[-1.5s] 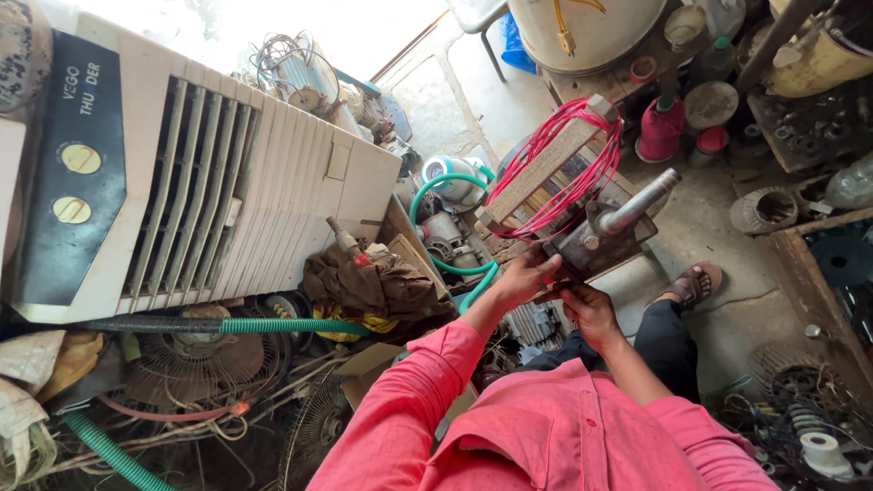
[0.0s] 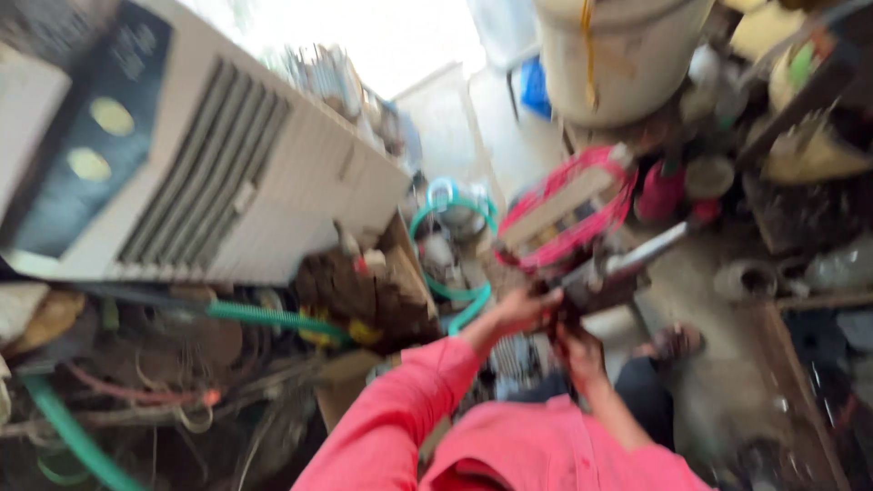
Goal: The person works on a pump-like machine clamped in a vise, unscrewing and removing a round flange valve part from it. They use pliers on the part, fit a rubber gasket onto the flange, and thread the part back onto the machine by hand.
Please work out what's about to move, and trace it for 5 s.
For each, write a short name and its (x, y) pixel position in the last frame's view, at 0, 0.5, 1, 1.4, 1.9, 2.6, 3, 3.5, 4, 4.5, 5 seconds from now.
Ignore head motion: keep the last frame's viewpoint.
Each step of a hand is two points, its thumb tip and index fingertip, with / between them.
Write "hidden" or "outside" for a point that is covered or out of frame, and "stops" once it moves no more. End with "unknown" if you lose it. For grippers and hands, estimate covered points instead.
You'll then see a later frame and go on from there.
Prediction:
round metal flange with red hose fitting: (557, 300) (560, 302) (554, 298) (549, 299) (538, 297) (553, 294) stops
small metal nut: hidden hidden hidden hidden hidden hidden hidden hidden (621, 317) (540, 304) (529, 297)
left hand: (565, 291)/(562, 285) (555, 299)/(565, 291) (560, 290)/(566, 279) (559, 291)/(558, 278) (543, 307)/(549, 301) (504, 284)/(506, 275) (518, 294)/(515, 282) (509, 327)/(507, 317) (616, 336)/(612, 310) (538, 305)/(544, 305) (532, 291)/(534, 294)
right hand: (559, 318)/(554, 329) (546, 323)/(540, 323) (549, 318)/(545, 327) (552, 315)/(545, 322) (655, 377)/(650, 389) outside outside outside (635, 322)/(620, 293) (569, 336)/(559, 302) (558, 339)/(556, 327)

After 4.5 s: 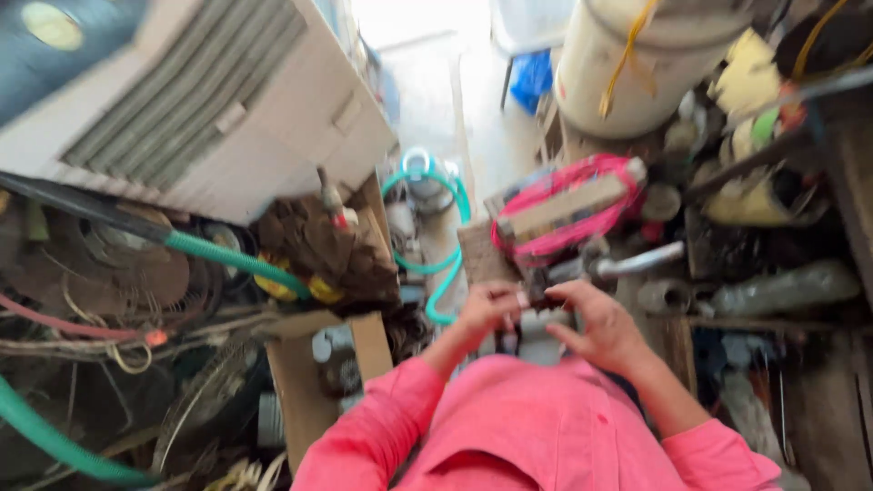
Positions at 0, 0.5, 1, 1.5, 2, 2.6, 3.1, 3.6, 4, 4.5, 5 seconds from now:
small metal nut: (524, 297) (507, 288) (515, 283) (518, 289) (511, 292) (514, 292) (506, 288) (497, 283) (491, 280) (504, 286) (518, 292)
left hand: (523, 298)/(525, 299) (512, 283)/(511, 285) (516, 276)/(527, 279) (514, 293)/(521, 295) (509, 288)/(507, 294) (510, 293)/(512, 296) (514, 286)/(516, 287) (509, 269)/(502, 273) (500, 278)/(495, 277) (508, 283)/(506, 282) (521, 294)/(520, 291)
right hand: (556, 332)/(554, 300) (530, 331)/(526, 319) (541, 298)/(535, 294) (534, 298)/(527, 292) (532, 299)/(529, 295) (532, 296)/(530, 294) (531, 287)/(525, 282) (532, 302)/(524, 294) (536, 331)/(537, 320) (534, 312)/(520, 310) (546, 300)/(536, 297)

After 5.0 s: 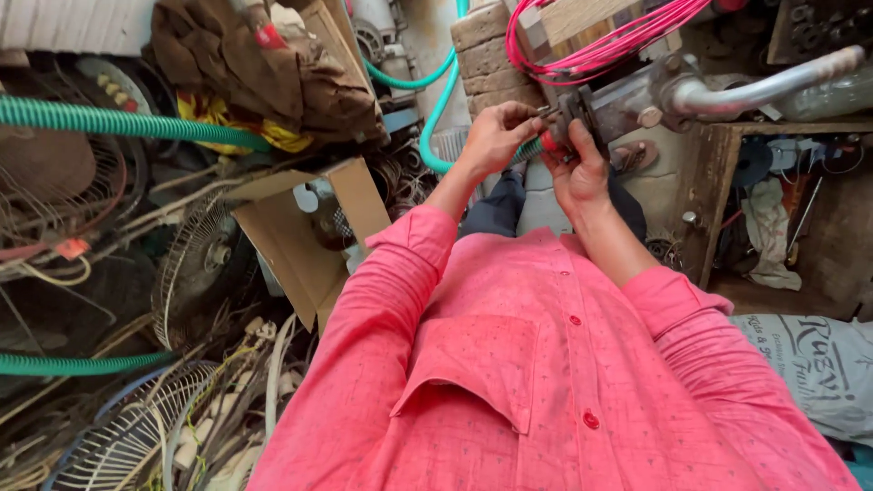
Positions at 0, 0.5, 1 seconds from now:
left hand: (545, 117)/(544, 110) (543, 108)/(557, 105) (538, 124)/(531, 124)
right hand: (580, 123)/(565, 118) (557, 137)/(554, 126) (566, 138)/(549, 137)

